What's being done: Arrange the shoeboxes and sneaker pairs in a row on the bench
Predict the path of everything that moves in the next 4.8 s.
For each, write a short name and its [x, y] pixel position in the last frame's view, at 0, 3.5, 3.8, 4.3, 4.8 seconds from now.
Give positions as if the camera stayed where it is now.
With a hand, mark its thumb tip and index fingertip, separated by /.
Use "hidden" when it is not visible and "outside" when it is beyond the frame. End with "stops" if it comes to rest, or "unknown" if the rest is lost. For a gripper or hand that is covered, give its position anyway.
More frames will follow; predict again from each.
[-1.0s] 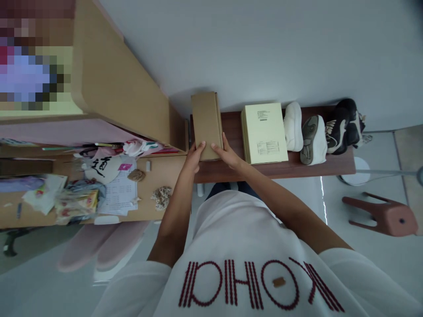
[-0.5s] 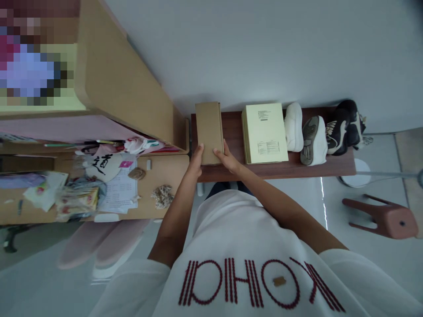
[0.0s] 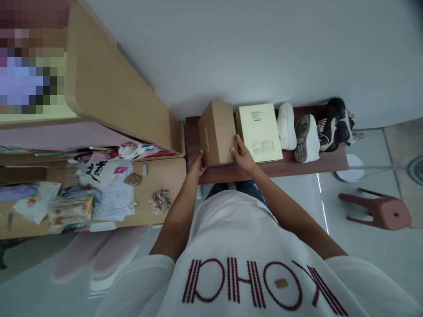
brown cardboard shoebox: [217, 132] [208, 134] stops
right hand: [229, 147]/[236, 133] [264, 144]/[256, 135] [265, 144]/[257, 135] [269, 143]/[265, 134] [282, 140]/[275, 134]

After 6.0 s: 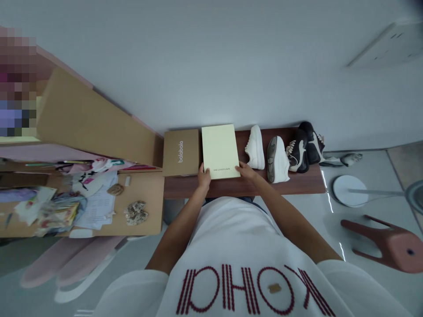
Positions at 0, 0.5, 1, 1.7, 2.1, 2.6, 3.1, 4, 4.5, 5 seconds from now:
white sneaker: [255, 148] [255, 148] [254, 147] [251, 147] [247, 146] stops
white sneaker: [278, 159] [278, 159] [275, 159] [273, 151] [264, 145] stops
black sneaker with cream laces: [297, 151] [297, 151] [297, 151] [297, 151] [297, 151] [297, 151] [297, 151] [287, 145] stops
left hand: [208, 169]/[204, 163] [246, 170]/[241, 159] [256, 169]/[249, 162] [258, 168]/[256, 164] [256, 166]/[255, 163] [253, 165]/[252, 163] [264, 163]/[262, 158] [295, 166]/[293, 164] [296, 161]/[295, 160] [296, 159]/[294, 160]
right hand: [232, 167]/[231, 164] [282, 170]/[281, 166] [276, 183]/[277, 178] [271, 172]/[273, 173] [263, 167]/[264, 168] [260, 166]/[260, 167] [283, 161]/[281, 162] [307, 166]/[307, 164] [303, 163]/[302, 160] [304, 162]/[301, 160]

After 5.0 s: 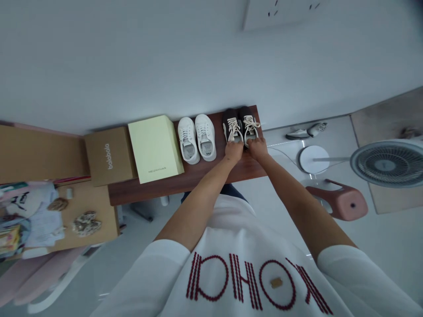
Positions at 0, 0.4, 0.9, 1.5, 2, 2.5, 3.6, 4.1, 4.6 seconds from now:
white sneaker: [188, 141] [188, 141] [188, 141] [191, 137] [203, 136] [201, 141] stops
white sneaker: [206, 137] [206, 137] [206, 137] [214, 138] [223, 152] stops
black sneaker with cream laces: [233, 129] [233, 129] [232, 130] [232, 130] [232, 130] [232, 130] [240, 138] stops
left hand: [239, 147]/[240, 147] [240, 150]/[240, 145] [203, 185]/[205, 180] [191, 150]/[192, 152] [198, 151]/[198, 154] [219, 151]/[219, 143] [246, 153]/[241, 151] [186, 182]/[189, 176] [144, 173]/[152, 171]
right hand: [249, 148]/[248, 146] [249, 146]/[248, 140] [223, 180]/[222, 175] [216, 158]/[220, 159] [226, 174]/[231, 174] [248, 156]/[251, 150] [260, 140]/[262, 140] [257, 156]/[257, 152] [171, 160]/[176, 160]

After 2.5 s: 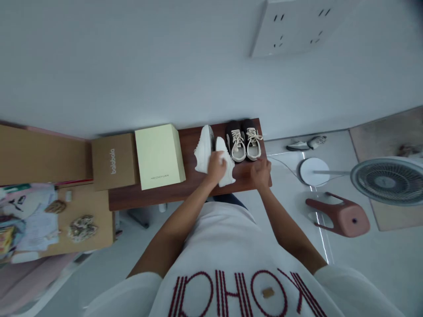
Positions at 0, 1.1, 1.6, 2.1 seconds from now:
black sneaker with cream laces: [236, 142] [243, 149] stops
left hand: [222, 161]/[223, 154] [249, 164]/[244, 162] [188, 191]/[191, 185] [148, 180]/[155, 178]
right hand: [251, 167]/[253, 161] [262, 152]/[264, 152] [259, 168]/[259, 164] [175, 168]/[180, 168]

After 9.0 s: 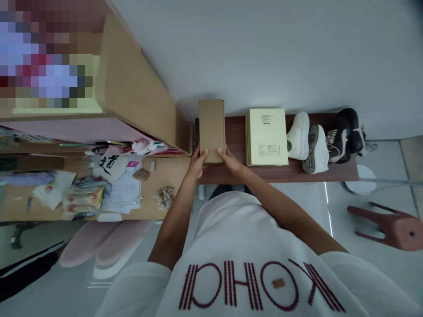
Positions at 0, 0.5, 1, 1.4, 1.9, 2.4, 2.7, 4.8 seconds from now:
brown cardboard shoebox: [212, 130] [214, 134] [221, 133] [216, 133] stops
pale yellow shoebox: [267, 137] [267, 137] [267, 137] [267, 137] [267, 137] [267, 137] [267, 137] [258, 128]
left hand: [208, 149]/[204, 142] [205, 149]/[207, 147] [209, 152]/[211, 153] [204, 155]/[199, 150] [205, 153]/[196, 147] [206, 152]/[195, 147] [204, 148]/[193, 141] [257, 149]/[248, 143]

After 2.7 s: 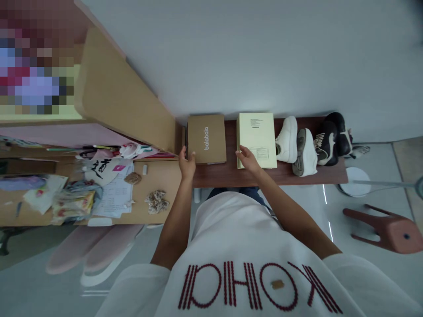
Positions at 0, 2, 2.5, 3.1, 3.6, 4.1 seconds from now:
pale yellow shoebox: [256, 140] [246, 132] [254, 133] [253, 140] [248, 141] [246, 139]
left hand: [194, 152]/[184, 145] [245, 152]/[238, 147] [234, 154]/[236, 157] [239, 165]/[235, 159] [237, 164]/[231, 158] [237, 162]/[229, 157]
right hand: [234, 151]/[237, 145] [256, 148]/[253, 141] [269, 148]/[267, 139] [267, 155]/[262, 151] [260, 153]/[257, 153] unknown

